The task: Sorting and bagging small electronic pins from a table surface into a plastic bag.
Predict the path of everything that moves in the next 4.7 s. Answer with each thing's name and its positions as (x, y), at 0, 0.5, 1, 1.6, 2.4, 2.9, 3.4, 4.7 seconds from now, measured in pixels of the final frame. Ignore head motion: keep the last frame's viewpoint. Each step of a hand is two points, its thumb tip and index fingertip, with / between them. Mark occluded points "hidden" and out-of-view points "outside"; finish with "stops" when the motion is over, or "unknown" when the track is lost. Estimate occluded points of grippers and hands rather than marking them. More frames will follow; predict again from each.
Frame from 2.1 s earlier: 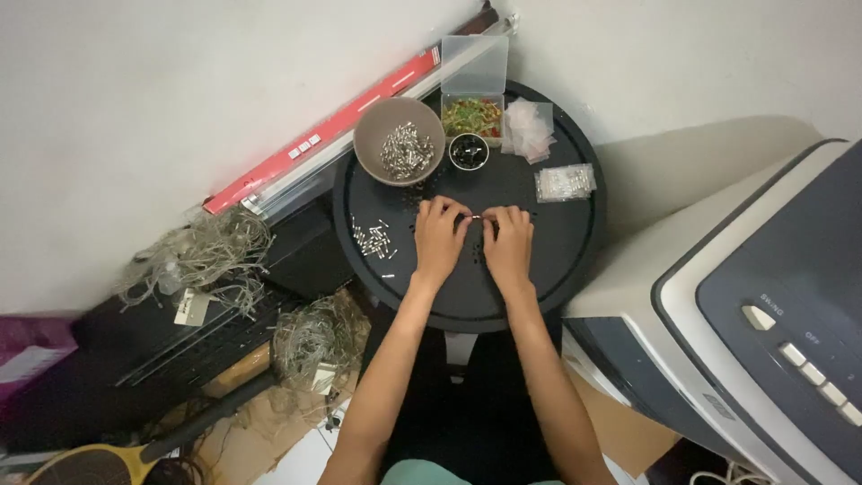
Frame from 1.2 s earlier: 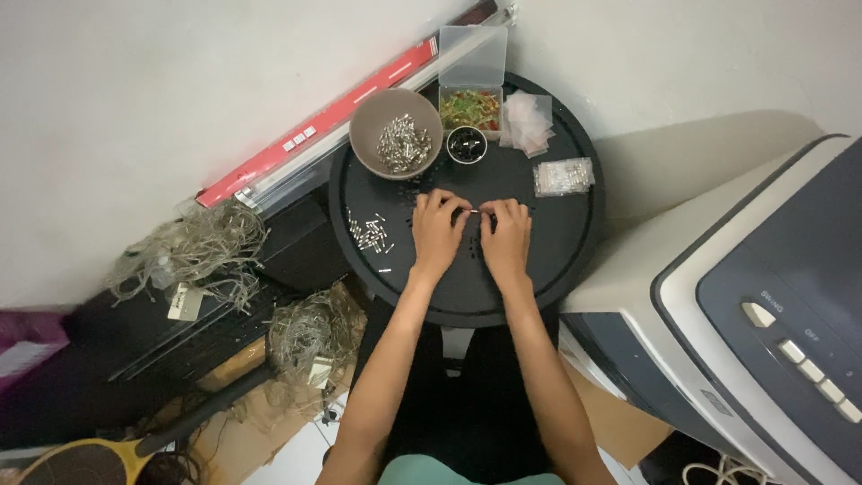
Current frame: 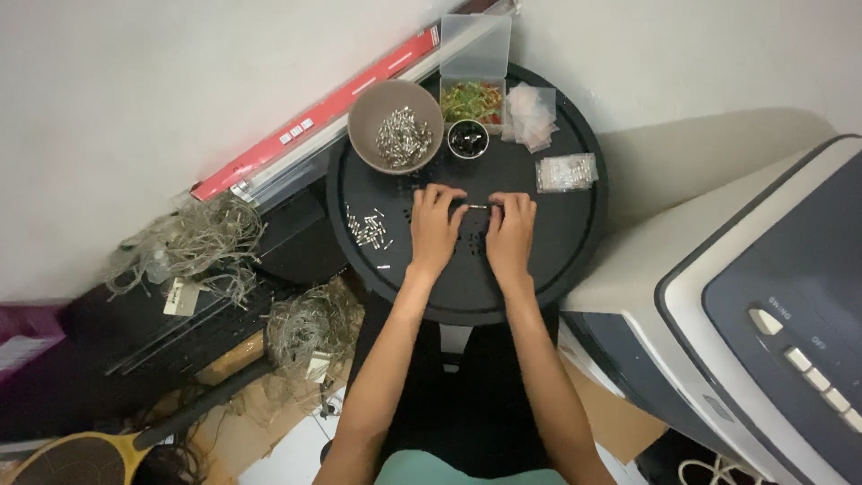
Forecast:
small silver pin: hidden hidden hidden hidden hidden (368, 212) (382, 200) (469, 215)
small silver pin: hidden hidden hidden hidden hidden (376, 212) (401, 197) (483, 214)
left hand: (464, 204)/(463, 199) (434, 200)/(444, 194) (345, 204)/(346, 194) (361, 216)/(361, 216) (362, 213)/(362, 217) (361, 211)/(360, 212) (383, 201)/(378, 205) (464, 218)/(463, 217)
right hand: (498, 210)/(490, 205) (499, 214)/(490, 213) (413, 212)/(408, 213) (376, 214)/(377, 211) (382, 212)/(382, 211) (381, 212)/(382, 212) (409, 199)/(409, 199) (489, 220)/(491, 216)

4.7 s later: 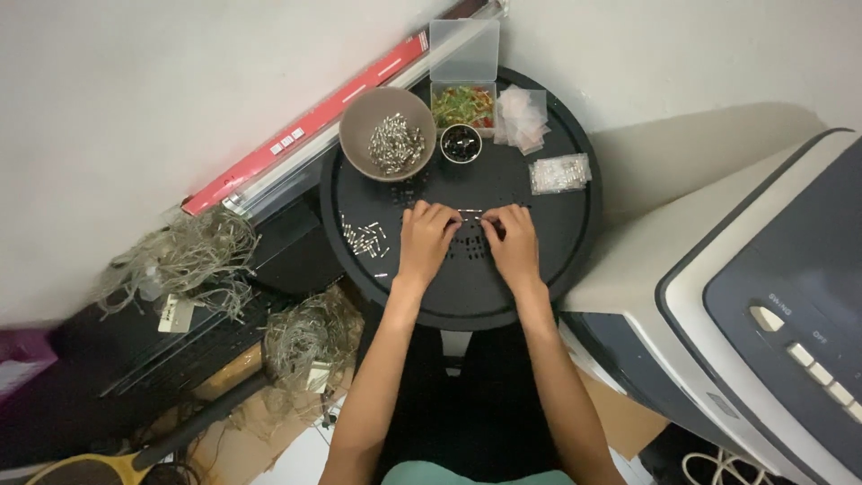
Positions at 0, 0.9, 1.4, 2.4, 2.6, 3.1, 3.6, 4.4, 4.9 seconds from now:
left hand: (459, 223)/(458, 222) (458, 220)/(455, 211) (454, 216)/(453, 210) (458, 213)/(459, 209) (458, 213)/(459, 209) (459, 214)/(459, 210) (456, 214)/(454, 206) (353, 227)/(357, 222) (351, 228)/(352, 226)
right hand: (485, 224)/(486, 220) (485, 221)/(486, 209) (484, 221)/(485, 213) (481, 217)/(479, 210) (480, 218)/(480, 211) (481, 218)/(481, 211) (475, 218)/(481, 206) (380, 236)/(382, 230) (379, 233)/(383, 229)

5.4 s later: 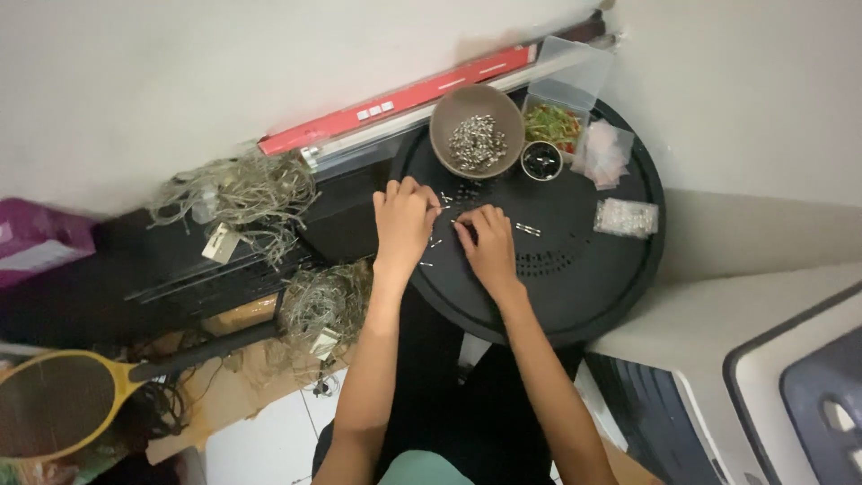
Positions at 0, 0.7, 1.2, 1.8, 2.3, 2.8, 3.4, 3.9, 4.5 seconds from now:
small silver pin: (439, 209) (526, 239) stops
small silver pin: (454, 222) (538, 243) stops
left hand: (435, 211)/(432, 211) (520, 240)/(517, 238) (522, 236)/(518, 234) (526, 233)/(523, 225) stops
right hand: (457, 225)/(460, 224) (540, 247)/(542, 246) (542, 246)/(547, 246) (541, 243)/(547, 231) stops

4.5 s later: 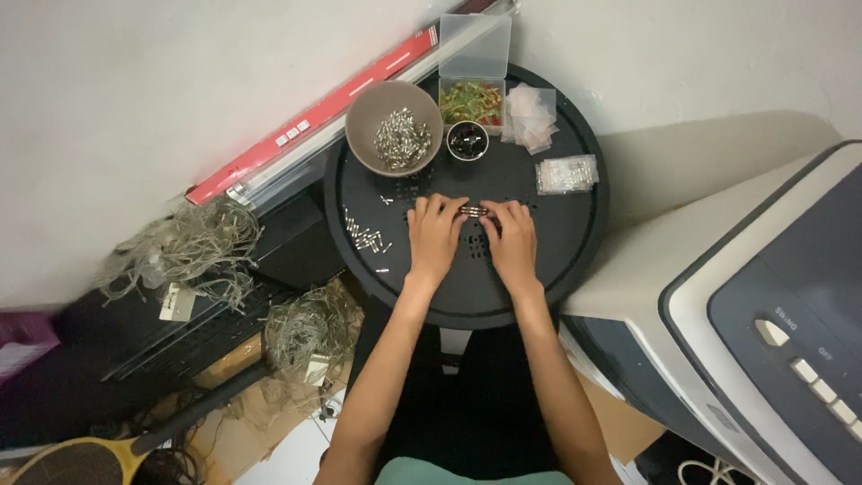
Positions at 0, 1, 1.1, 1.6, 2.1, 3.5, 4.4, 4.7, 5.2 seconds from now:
small silver pin: hidden hidden hidden hidden hidden hidden (352, 208) (372, 202) (467, 220)
small silver pin: hidden hidden hidden hidden hidden hidden (380, 248) (395, 235) (486, 219)
left hand: (465, 215)/(464, 204) (466, 215)/(464, 208) (466, 216)/(465, 209) (465, 215)/(466, 209) (465, 215)/(466, 210) (336, 219)/(332, 208) (350, 212)/(344, 218) (376, 206)/(370, 210) (467, 220)/(459, 220)
right hand: (483, 218)/(482, 206) (483, 217)/(482, 209) (483, 217)/(482, 208) (483, 218)/(482, 209) (483, 218)/(482, 209) (384, 246)/(372, 243) (388, 249)/(384, 248) (403, 236)/(399, 235) (492, 220)/(491, 218)

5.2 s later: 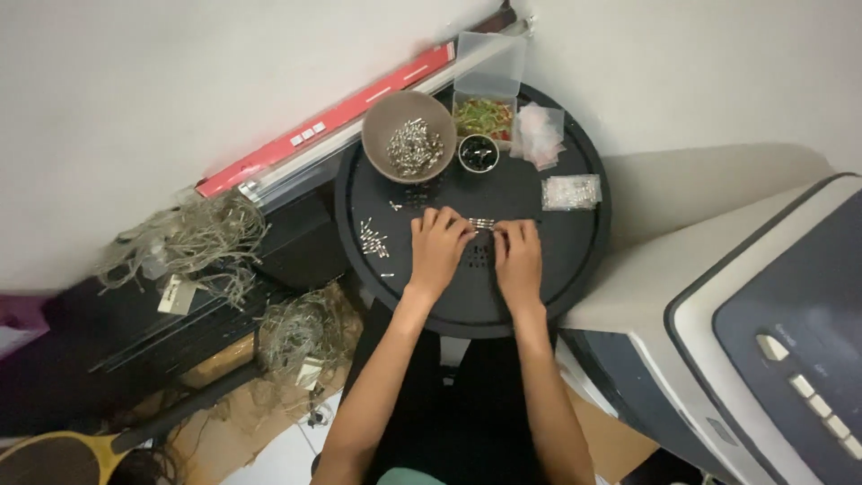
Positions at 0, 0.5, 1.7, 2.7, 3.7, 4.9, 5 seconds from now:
left hand: (475, 232)/(466, 231) (474, 234)/(469, 233) (475, 232)/(472, 220) (475, 231)/(469, 221) (348, 218)/(348, 220) (396, 225)/(393, 224) (395, 225)/(393, 222)
right hand: (498, 233)/(497, 231) (490, 237)/(492, 233) (486, 234)/(491, 218) (487, 234)/(494, 220) (387, 240)/(383, 234) (396, 227)/(396, 223) (399, 224)/(400, 221)

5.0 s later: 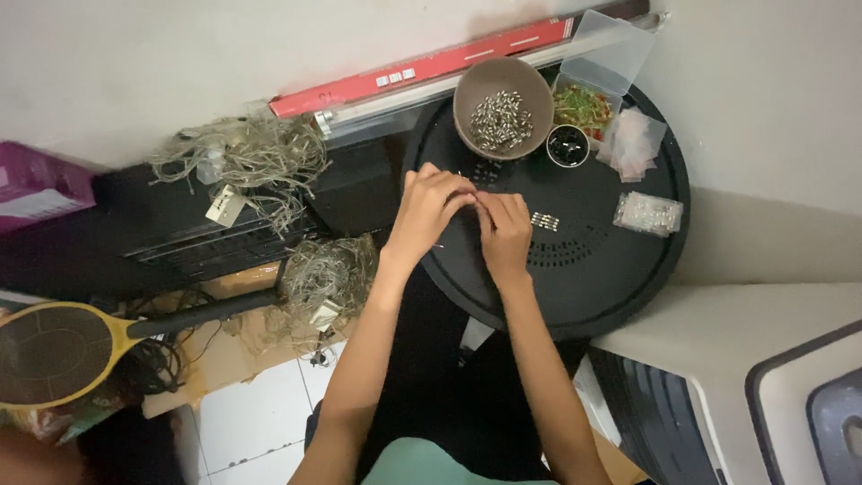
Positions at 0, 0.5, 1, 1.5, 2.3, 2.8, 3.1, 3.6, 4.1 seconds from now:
small silver pin: (475, 194) (473, 194) (475, 190) (476, 190) (484, 189) (482, 188) (487, 184) (495, 172) (477, 177)
left hand: (474, 198)/(472, 195) (471, 197)/(470, 199) (474, 194)/(475, 200) (474, 195)/(475, 200) (480, 190)/(481, 199) (478, 189)/(478, 195) (483, 186)/(483, 185) (491, 175)/(490, 172) (471, 179)/(472, 177)
right hand: (476, 198)/(477, 196) (474, 200)/(472, 196) (475, 199)/(474, 191) (478, 199)/(473, 190) (487, 195)/(484, 193) (487, 195)/(482, 189) (490, 192)/(488, 186) (498, 180)/(495, 175) (479, 185)/(478, 180)

